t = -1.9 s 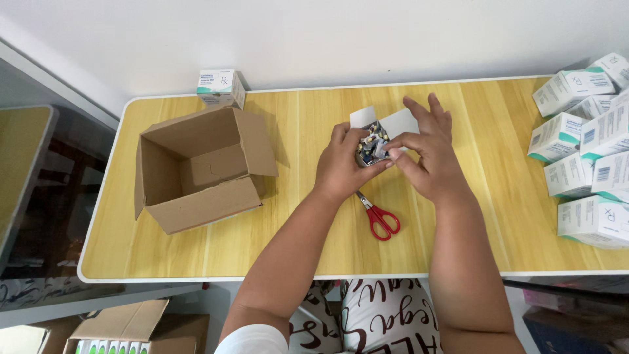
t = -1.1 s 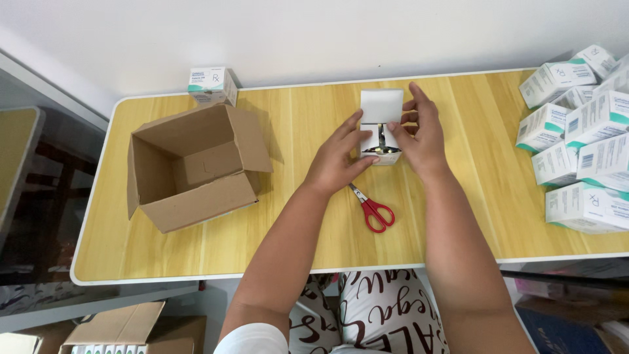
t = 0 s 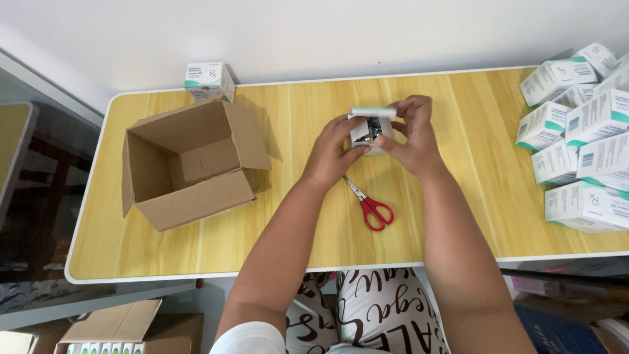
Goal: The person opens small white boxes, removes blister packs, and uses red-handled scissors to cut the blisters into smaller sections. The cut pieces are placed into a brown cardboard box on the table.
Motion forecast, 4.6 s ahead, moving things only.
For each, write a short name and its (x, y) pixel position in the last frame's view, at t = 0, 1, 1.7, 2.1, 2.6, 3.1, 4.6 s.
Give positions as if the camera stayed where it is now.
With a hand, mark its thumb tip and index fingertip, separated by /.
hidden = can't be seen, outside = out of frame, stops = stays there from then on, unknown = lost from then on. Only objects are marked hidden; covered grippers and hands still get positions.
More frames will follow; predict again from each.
white and teal medicine box: (371, 131) (368, 131) (367, 132) (368, 130) (335, 104) (246, 81) (242, 83)
white and teal medicine box: (604, 162) (604, 162) (604, 162) (604, 162) hidden hidden (404, 135)
left hand: (367, 150)/(360, 117) (357, 137)/(365, 124) (354, 149)/(367, 134) (359, 154)/(362, 140) (329, 130)/(324, 120) (316, 128)/(313, 117) (387, 172)/(371, 131)
right hand: (375, 138)/(404, 103) (380, 131)/(379, 126) (382, 147)/(378, 138) (380, 143)/(381, 137) (344, 123)/(349, 105) (256, 100)/(256, 74) (389, 150)/(419, 117)

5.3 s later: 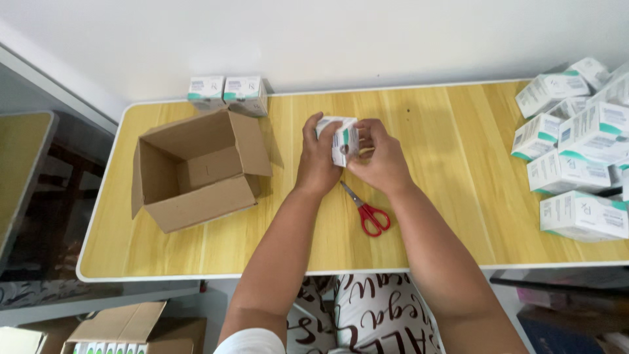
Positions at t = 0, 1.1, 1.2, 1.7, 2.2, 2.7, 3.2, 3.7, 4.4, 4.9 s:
white and teal medicine box: (338, 140) (312, 125) (312, 126) (304, 124) (298, 123) (300, 125) (300, 125) (301, 125) stops
red-handled scissors: (366, 210) (380, 210) (387, 205) (384, 96) (341, 152) (341, 157) (342, 158) (342, 160) (344, 155) (333, 160)
left hand: (341, 153)/(336, 121) (318, 140)/(293, 112) (316, 141)/(293, 111) (309, 142)/(285, 111) (301, 143)/(280, 108) (302, 140)/(286, 105) (305, 140)/(287, 105) (305, 143)/(288, 105) (307, 145)/(295, 107) (305, 140)/(288, 106)
right hand: (348, 152)/(357, 127) (390, 217)/(392, 210) (393, 218)/(399, 214) (386, 116)/(379, 115) (346, 167)/(345, 171) (354, 161)/(349, 177) (355, 162)/(349, 178) (355, 161)/(350, 178) (361, 155)/(350, 177) (341, 171)/(334, 175)

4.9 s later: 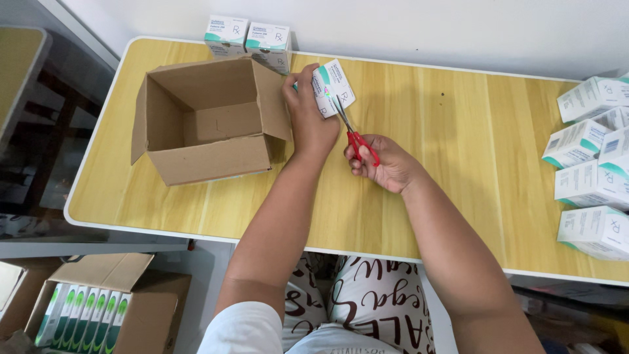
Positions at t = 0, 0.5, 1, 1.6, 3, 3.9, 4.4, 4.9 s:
white and teal medicine box: (330, 88) (322, 83) (331, 90) (326, 86) (338, 91) (342, 94) stops
left hand: (326, 107)/(316, 65) (320, 94)/(306, 60) (327, 107)/(314, 64) (323, 106)/(314, 65) (338, 113)/(325, 67) (341, 114)/(329, 67) (347, 120)/(332, 70) (342, 111)/(329, 71)
right hand: (361, 147)/(351, 150) (356, 145)/(358, 150) (374, 135)/(363, 149) (371, 141)/(365, 158) (365, 146)/(344, 145) (362, 136)/(356, 152) (367, 133)/(361, 150) (359, 137)/(356, 151)

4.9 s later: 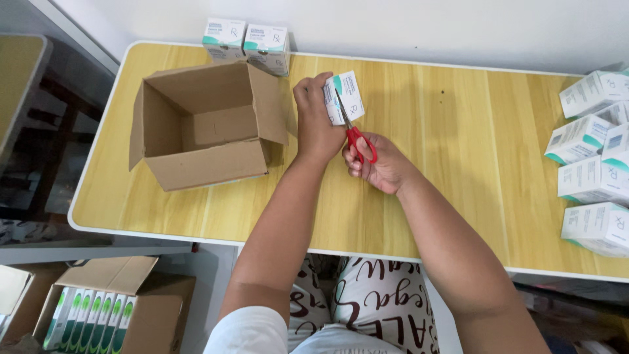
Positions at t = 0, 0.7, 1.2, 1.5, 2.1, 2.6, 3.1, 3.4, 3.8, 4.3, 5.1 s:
red-handled scissors: (352, 131) (354, 128) (354, 130) (354, 129) (353, 128) (351, 129) (351, 130) (351, 130) (353, 131) (350, 133) (367, 124)
left hand: (342, 113)/(327, 73) (343, 116)/(326, 72) (347, 117)/(330, 73) (348, 119)/(332, 73) (346, 117)/(330, 75) (347, 114)/(329, 71) (345, 113)/(328, 72) (345, 114)/(329, 72) (348, 119)/(332, 71) (350, 118)/(336, 75) (328, 110)/(324, 68)
right hand: (359, 138)/(356, 153) (367, 133)/(356, 152) (363, 134)/(358, 152) (368, 133)/(359, 152) (364, 133)/(359, 151) (361, 137)/(356, 154) (361, 138)/(355, 154) (362, 140)/(355, 154) (370, 135)/(356, 154) (359, 144)/(352, 156) (375, 137)/(374, 152)

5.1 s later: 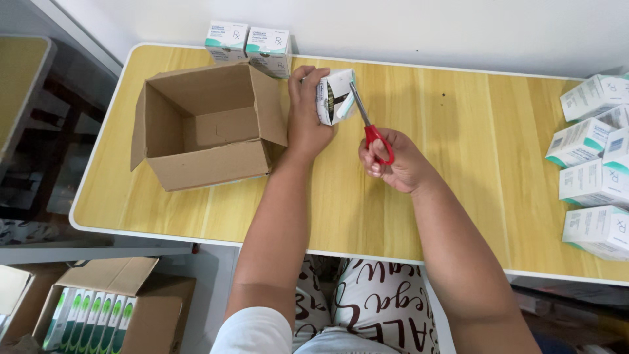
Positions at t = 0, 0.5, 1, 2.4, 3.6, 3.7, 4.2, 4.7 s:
white and teal medicine box: (335, 96) (342, 95) (357, 106) (390, 127) (369, 136) (371, 137) (383, 136) (378, 132)
red-handled scissors: (369, 127) (418, 100) (428, 136) (458, 142) stops
stack of capsule blister packs: hidden hidden hidden hidden (368, 132) (372, 132) (383, 136) (378, 132)
left hand: (330, 113)/(327, 71) (339, 115)/(327, 72) (366, 132)/(341, 86) (386, 160)/(371, 107) (344, 113)/(356, 109) (344, 117)/(356, 110) (379, 164)/(377, 115) (373, 156)/(368, 112)
right hand: (377, 140)/(376, 154) (408, 116)/(417, 124) (423, 148)/(422, 140) (445, 95)/(437, 104) (372, 148)/(398, 121) (379, 137)/(406, 120) (406, 129)/(409, 118) (369, 164)/(390, 112)

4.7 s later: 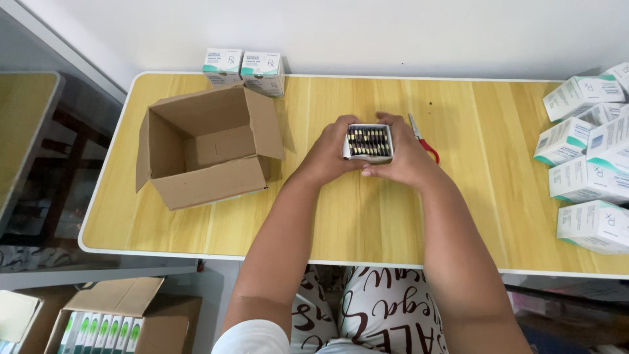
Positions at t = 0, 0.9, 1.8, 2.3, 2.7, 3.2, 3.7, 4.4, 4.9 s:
white and teal medicine box: (369, 142) (368, 125) (372, 128) (391, 124) (406, 118) (435, 110) (427, 106) (409, 113) (388, 132)
stack of capsule blister packs: (369, 142) hidden hidden (354, 148) (353, 136) (356, 140) (356, 145) (349, 158) (349, 158)
folded white paper leaflet: hidden hidden hidden hidden (360, 112) (369, 132) (367, 143) (360, 134) (384, 130)
left hand: (365, 164)/(357, 123) (364, 139)/(343, 105) (304, 111)/(355, 112) (367, 144)/(360, 113) (362, 138)/(354, 111) (364, 159)/(363, 129) (365, 168)/(365, 132) (351, 139)/(355, 131) (374, 144)/(386, 137)
right hand: (362, 173)/(378, 122) (372, 151)/(371, 110) (378, 139)/(396, 105) (432, 109)/(426, 89) (418, 104)/(423, 88) (485, 100)/(434, 82) (472, 97)/(425, 85) (455, 100)/(411, 95) (426, 110)/(385, 112)

